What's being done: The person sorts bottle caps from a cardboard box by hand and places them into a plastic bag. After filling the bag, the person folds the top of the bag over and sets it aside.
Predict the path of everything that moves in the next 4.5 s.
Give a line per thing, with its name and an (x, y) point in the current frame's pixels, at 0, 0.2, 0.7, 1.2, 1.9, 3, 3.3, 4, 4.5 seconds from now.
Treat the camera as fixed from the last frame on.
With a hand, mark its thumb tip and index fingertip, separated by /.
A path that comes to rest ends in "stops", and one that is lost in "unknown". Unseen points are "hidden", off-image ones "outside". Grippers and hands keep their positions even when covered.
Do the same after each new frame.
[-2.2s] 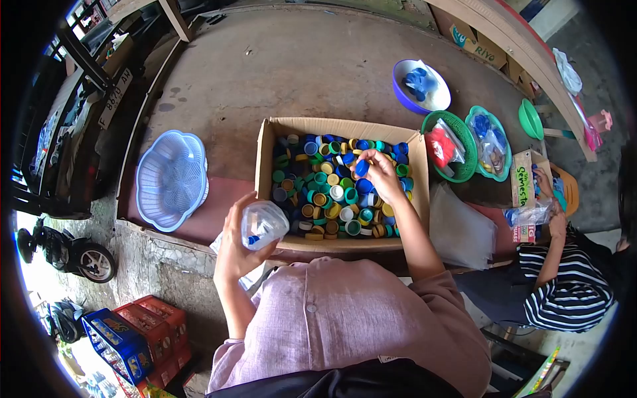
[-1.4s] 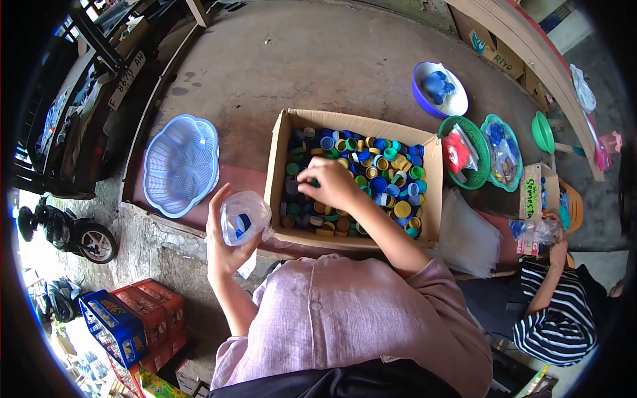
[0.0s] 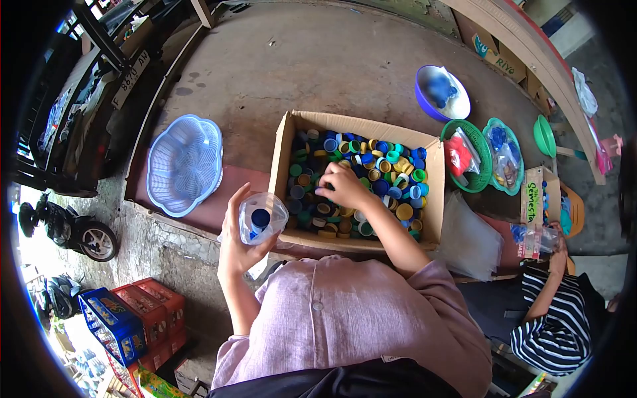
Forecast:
clear plastic bag: (262, 218) (273, 218) (251, 218) (255, 217) (278, 217) (272, 218) (271, 219) (296, 225) (299, 225)
blue bottle cap: hidden hidden hidden hidden hidden (321, 201) (323, 194) (305, 215) hidden
left hand: (277, 231)/(247, 181) (286, 231)/(260, 181) (268, 227)/(237, 182) (269, 229)/(238, 182) (288, 229)/(267, 180) unknown
right hand: (318, 193)/(322, 186) (327, 170)/(323, 174) (314, 173)/(311, 174) (306, 190)/(308, 193) (321, 184)/(314, 183) (324, 203)/(322, 192) (328, 196)/(320, 184) (336, 202)/(335, 187) (298, 237)/(300, 227)

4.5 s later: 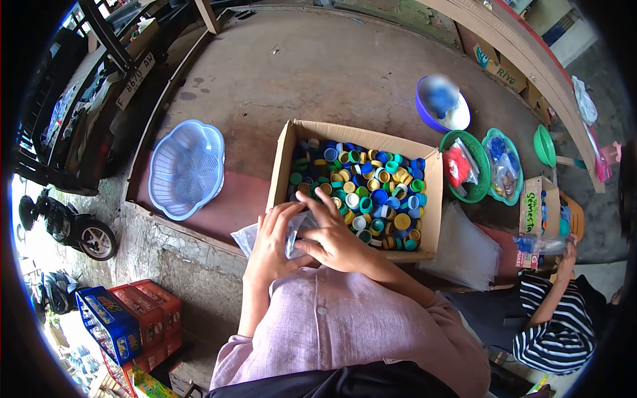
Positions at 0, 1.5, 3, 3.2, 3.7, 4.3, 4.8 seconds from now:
clear plastic bag: (298, 233) (274, 199) (259, 206) (264, 206) stops
blue bottle cap: hidden (297, 179) (256, 208) (258, 208) (259, 210) (261, 212) hidden
dark blue bottle cap: hidden hidden (323, 165) (317, 170) (301, 184) (278, 206) hidden
left hand: (311, 251)/(300, 201) (288, 210)/(266, 167) (278, 215)/(247, 176) (279, 215)/(253, 176) (281, 217)/(254, 178) stops
right hand: (296, 244)/(298, 235) (293, 189)/(301, 173) (314, 171)/(316, 151) (316, 174)/(318, 160) (319, 184)/(318, 146) (283, 206)/(282, 181) (325, 162)/(330, 151)

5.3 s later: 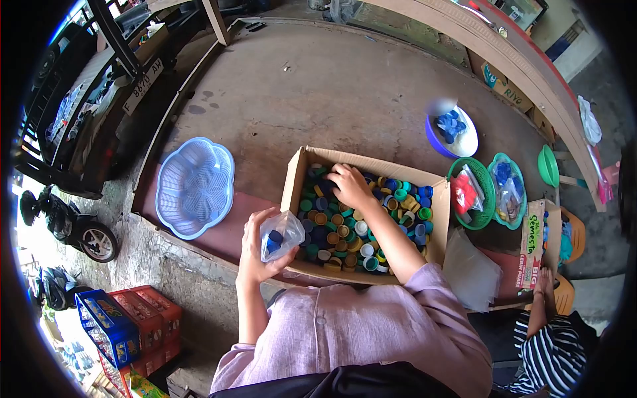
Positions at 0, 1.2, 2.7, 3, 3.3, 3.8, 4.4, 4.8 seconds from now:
blue bottle cap: hidden hidden hidden (333, 186) (312, 205) hidden hidden hidden
right hand: (336, 185)/(329, 174) (335, 179)/(336, 174) (338, 186)/(335, 186) (336, 181)/(337, 181) (322, 204)/(320, 206) (360, 178)/(359, 175) (351, 190)/(354, 183) (335, 200)/(334, 195)

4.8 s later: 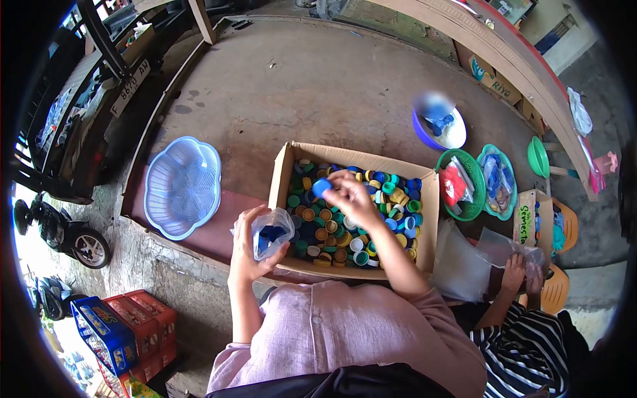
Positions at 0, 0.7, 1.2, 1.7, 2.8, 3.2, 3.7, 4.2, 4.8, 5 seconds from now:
dark blue bottle cap: hidden hidden hidden hidden hidden hidden hidden hidden (316, 193) (346, 199)
right hand: (321, 195)/(321, 190) (353, 201)/(359, 198) (356, 188)/(349, 191) (313, 188)/(312, 186) (344, 198)/(346, 181) (326, 193)/(325, 182) (305, 201)/(301, 191) (324, 192)/(323, 182) (314, 198)/(315, 181) (342, 204)/(344, 190)

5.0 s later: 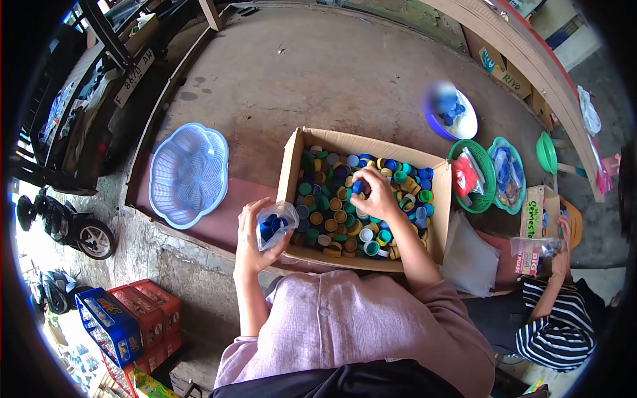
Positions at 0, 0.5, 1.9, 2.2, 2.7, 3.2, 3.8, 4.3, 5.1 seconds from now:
green bottle cap: hidden hidden (333, 181) (352, 176) hidden hidden hidden hidden hidden
blue bottle cap: hidden hidden hidden (350, 184) (372, 184) (298, 206) hidden hidden hidden
right hand: (354, 192)/(356, 178) (287, 232)/(288, 211) (334, 191)/(335, 162) (351, 190)/(360, 157) (371, 192)/(374, 172) (301, 219)/(304, 209) (316, 178)/(311, 172) (326, 186)/(319, 180) (335, 183)/(338, 176)

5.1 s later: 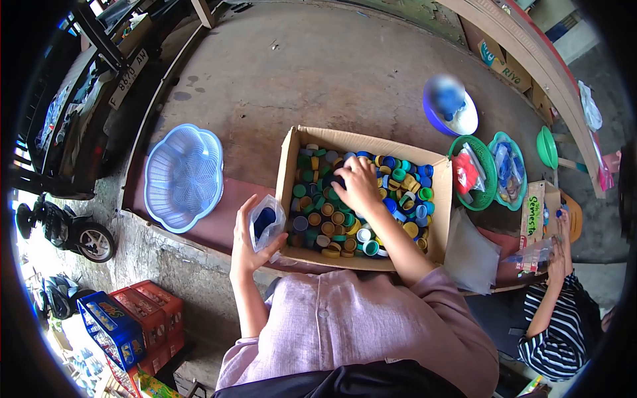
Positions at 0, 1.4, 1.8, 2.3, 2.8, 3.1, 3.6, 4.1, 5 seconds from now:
right hand: (332, 182)/(336, 175) (347, 185)/(351, 164) (430, 173)/(432, 159) (418, 172)/(428, 159) (270, 232)/(266, 220) (403, 174)/(402, 166) (422, 176)/(423, 167) (417, 179)/(420, 170) (272, 227)/(261, 218)

